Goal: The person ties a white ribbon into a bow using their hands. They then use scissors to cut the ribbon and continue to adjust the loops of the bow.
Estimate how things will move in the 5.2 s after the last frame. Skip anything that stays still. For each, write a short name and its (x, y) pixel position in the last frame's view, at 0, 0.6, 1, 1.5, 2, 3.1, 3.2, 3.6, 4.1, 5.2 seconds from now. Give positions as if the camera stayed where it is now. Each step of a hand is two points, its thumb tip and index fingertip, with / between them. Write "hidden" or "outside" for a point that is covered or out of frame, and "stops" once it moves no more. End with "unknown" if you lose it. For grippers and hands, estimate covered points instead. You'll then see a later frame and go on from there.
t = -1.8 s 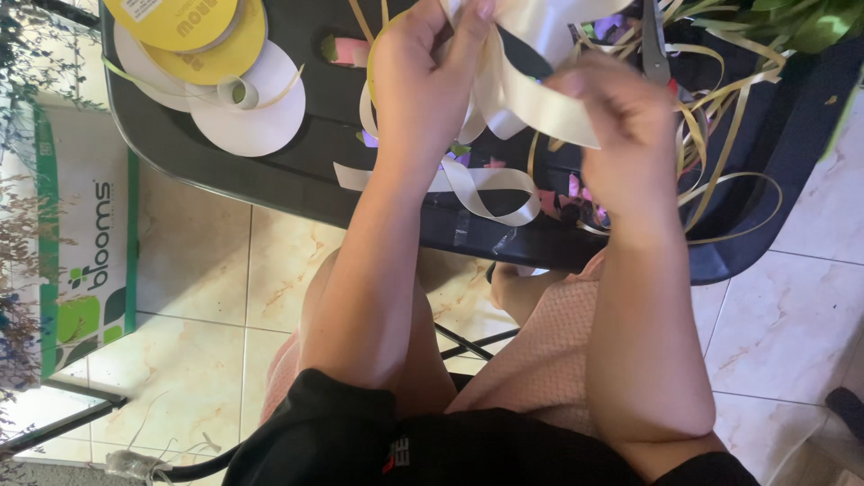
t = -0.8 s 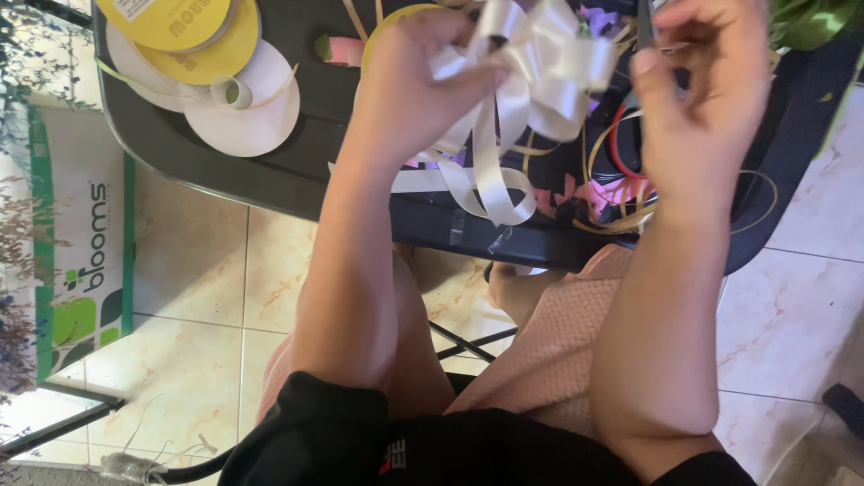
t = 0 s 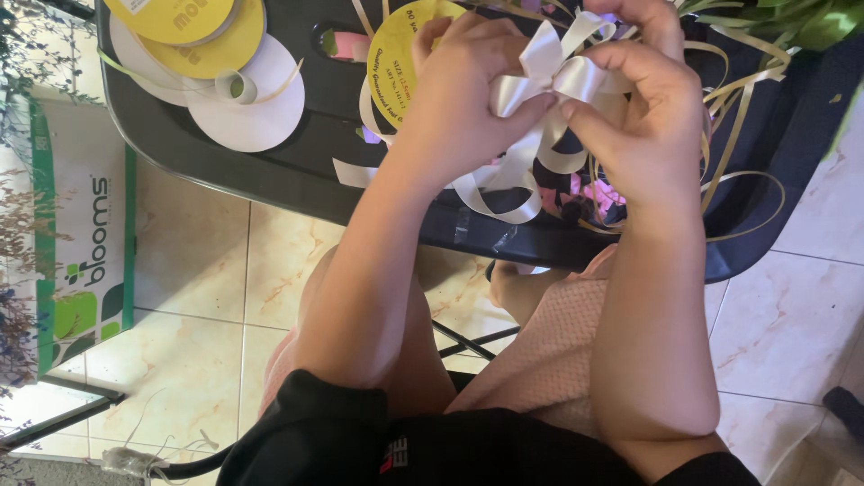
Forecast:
finished white ribbon bow: (556, 81) (558, 91) (560, 128) (544, 122) (558, 155) (496, 7) (495, 9) (497, 9) (549, 69) (539, 73)
left hand: (556, 102)/(544, 85) (538, 87)/(515, 101) (536, 125)/(532, 122) (523, 111)/(515, 104) (548, 146)/(534, 137) (481, 5)/(469, 17) (480, 4)/(468, 23) (482, 10)/(463, 34) (557, 65)/outside (561, 78)/(566, 61)
right hand: (562, 98)/(572, 76) (635, 57)/(635, 52) (591, 78)/(589, 86) (596, 105)/(607, 107) (533, 108)/(545, 84) (549, 104)/(542, 95) (541, 110)/(532, 112) (519, 124)/(538, 113) (585, 80)/(587, 44) (590, 79)/(649, 11)

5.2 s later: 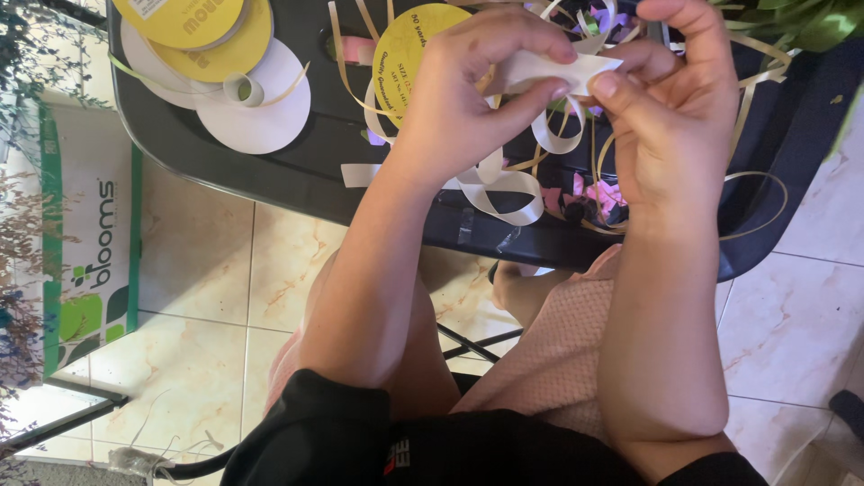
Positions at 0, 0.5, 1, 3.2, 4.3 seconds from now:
finished white ribbon bow: (543, 74) (537, 81) (549, 90) (500, 43) (484, 40)
red-handled scissors: (664, 46) (664, 46) (664, 46) (664, 46) (575, 97)
tangle of thin gold ribbon: (749, 115) (749, 115) (749, 115) (719, 170) (752, 121)
left hand: (564, 78)/(570, 61) (548, 71)/(538, 81) (554, 81)/(559, 94) (495, 43)/(494, 55) (492, 39)/(492, 56)
right hand: (593, 79)/(650, 13) (634, 63)/(626, 25) (591, 79)/(589, 78) (736, 162)/(775, 146) (631, 181)/(557, 77)

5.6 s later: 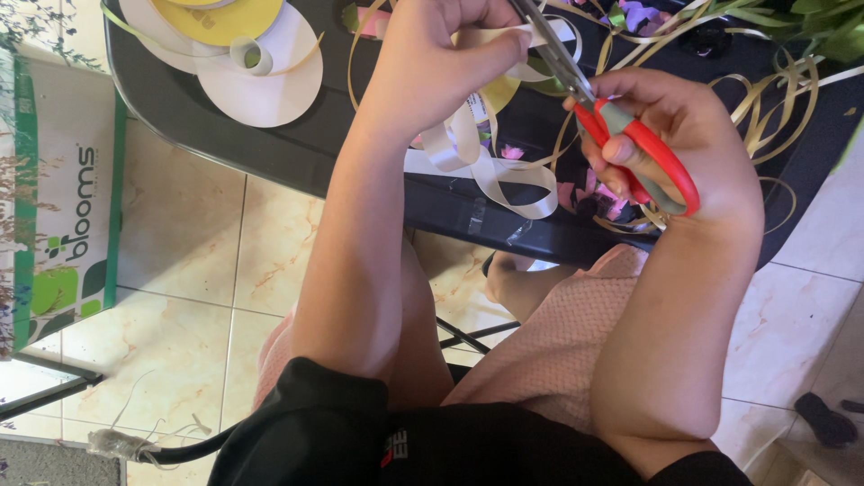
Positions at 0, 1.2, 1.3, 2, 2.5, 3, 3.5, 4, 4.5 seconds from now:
finished white ribbon bow: (499, 35) outside outside (295, 0) stops
long white satin ribbon: (483, 167) (483, 167) (483, 167) (483, 167) (484, 117) (753, 323) (481, 116) (595, 78) (674, 107)
red-handled scissors: (594, 108) (683, 57) (687, 54) (648, 41) (638, 54) (643, 67) stops
left hand: (523, 41)/(511, 56) outside outside (413, 91)/(382, 94) outside unknown
right hand: (604, 153)/(575, 103) (654, 56)/(675, 47) (658, 54)/(682, 35) (626, 82)/(653, 38) (608, 78)/(635, 48) (496, 122)/(484, 118) (470, 142)/(473, 153) (583, 163)/(531, 131) (860, 168)/(823, 81)

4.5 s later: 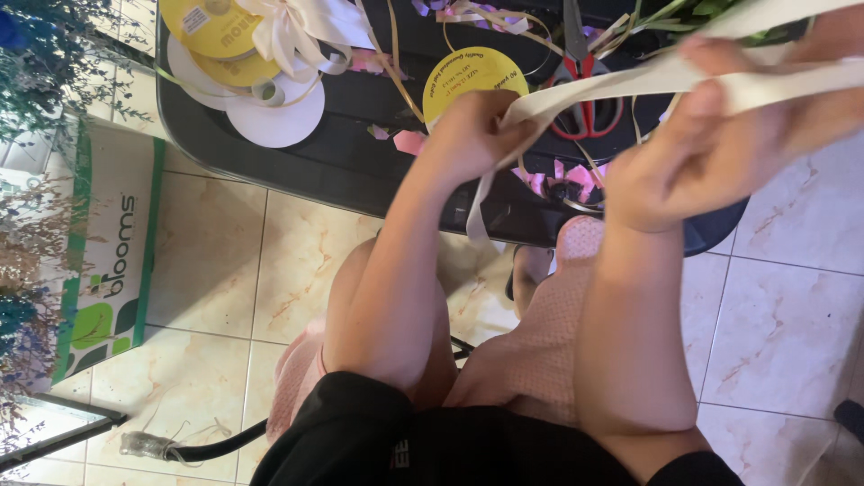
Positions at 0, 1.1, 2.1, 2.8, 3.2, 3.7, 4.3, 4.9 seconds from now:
long white satin ribbon: (594, 89) (436, 111) (551, 53) (488, 60) (503, 47) (495, 52) (498, 73) (519, 67)
left hand: (530, 117)/(524, 131) (426, 41)/(426, 7) (495, 73)/(501, 18) (445, 57)/(460, 83) (493, 54)/(483, 108) (485, 57)/(483, 92) (465, 53)/(456, 95) (506, 87)/(499, 110)
right hand: (698, 94)/(678, 46) (464, 135)/(463, 138) (564, 75)/(569, 92) (518, 116)/(530, 131) (516, 59)/(514, 89) (518, 66)/(542, 61) (600, 96)/(587, 49) (523, 68)/(534, 75)

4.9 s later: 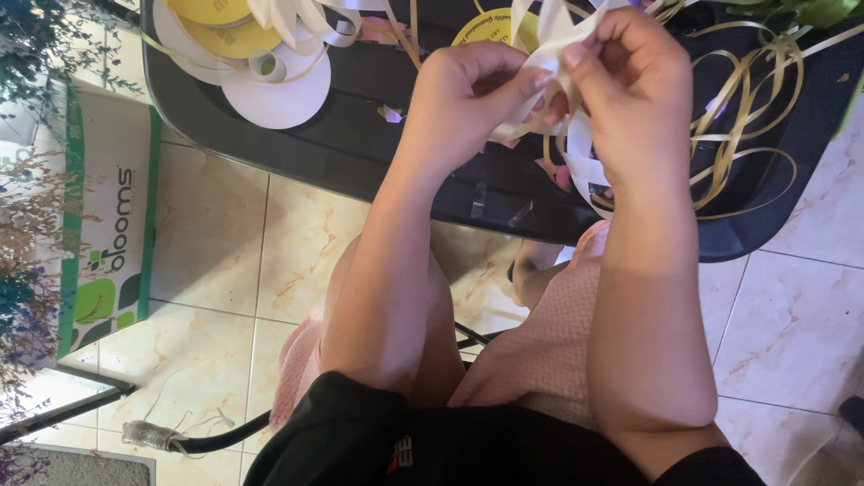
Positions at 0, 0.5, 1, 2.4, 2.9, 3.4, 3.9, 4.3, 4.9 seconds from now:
long white satin ribbon: (560, 47) (564, 38) (560, 35) (550, 66) (554, 76) (556, 91) (635, 242) (555, 30) (547, 40)
left hand: (546, 72)/(535, 99) (544, 54)/(539, 34) (545, 49)/(547, 55) (535, 72)/(527, 93) (543, 95)/(530, 116) (544, 112)/(526, 126) (608, 246)/(598, 238) (537, 45)/(534, 64) (557, 71)/(557, 84)
right hand: (565, 48)/(578, 57) (582, 34)/(595, 38) (564, 37)/(577, 53) (600, 61)/(555, 55) (588, 101)/(565, 83) (574, 98)/(560, 83) (617, 29)/(619, 24) (604, 39)/(646, 12) (569, 63)/(542, 25)

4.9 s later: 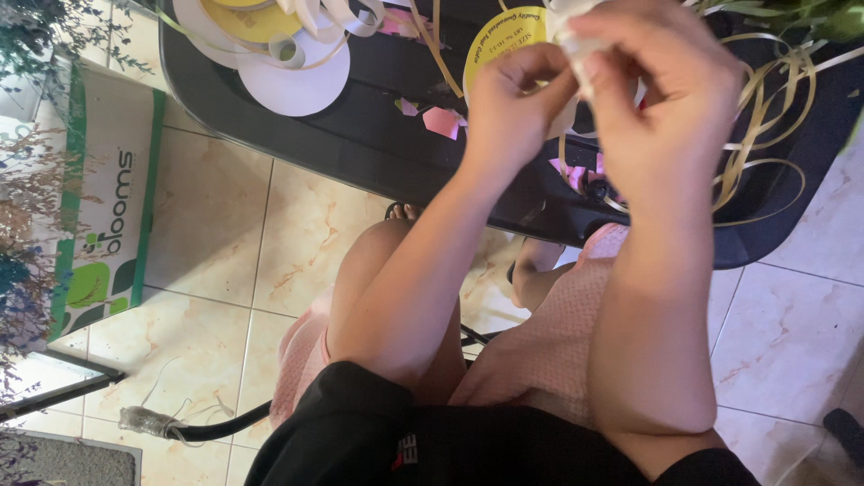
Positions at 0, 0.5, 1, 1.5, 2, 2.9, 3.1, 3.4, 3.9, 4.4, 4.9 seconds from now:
long white satin ribbon: (578, 38) (577, 59) (583, 52) (581, 66) (582, 67) (588, 50) (590, 62) (592, 73) (593, 109) (573, 74) (660, 82)
left hand: (582, 70)/(581, 83) (572, 36)/(564, 49) (572, 59)/(573, 38) (580, 74)/(581, 57) (572, 74)/(572, 60) (583, 69)/(565, 54) (582, 64)/(563, 89) (552, 51)/(546, 58) (488, 50)/(498, 45) (225, 26)/(226, 67) (581, 60)/(585, 25)
right hand: (601, 61)/(579, 21) (645, 71)/(662, 91) (615, 58)/(683, 96) (586, 81)/(636, 72) (591, 87)/(608, 72) (589, 71)/(601, 58) (582, 88)/(600, 65) (594, 80)/(600, 60) (618, 132)/(628, 99) outside (693, 115)/(656, 85)

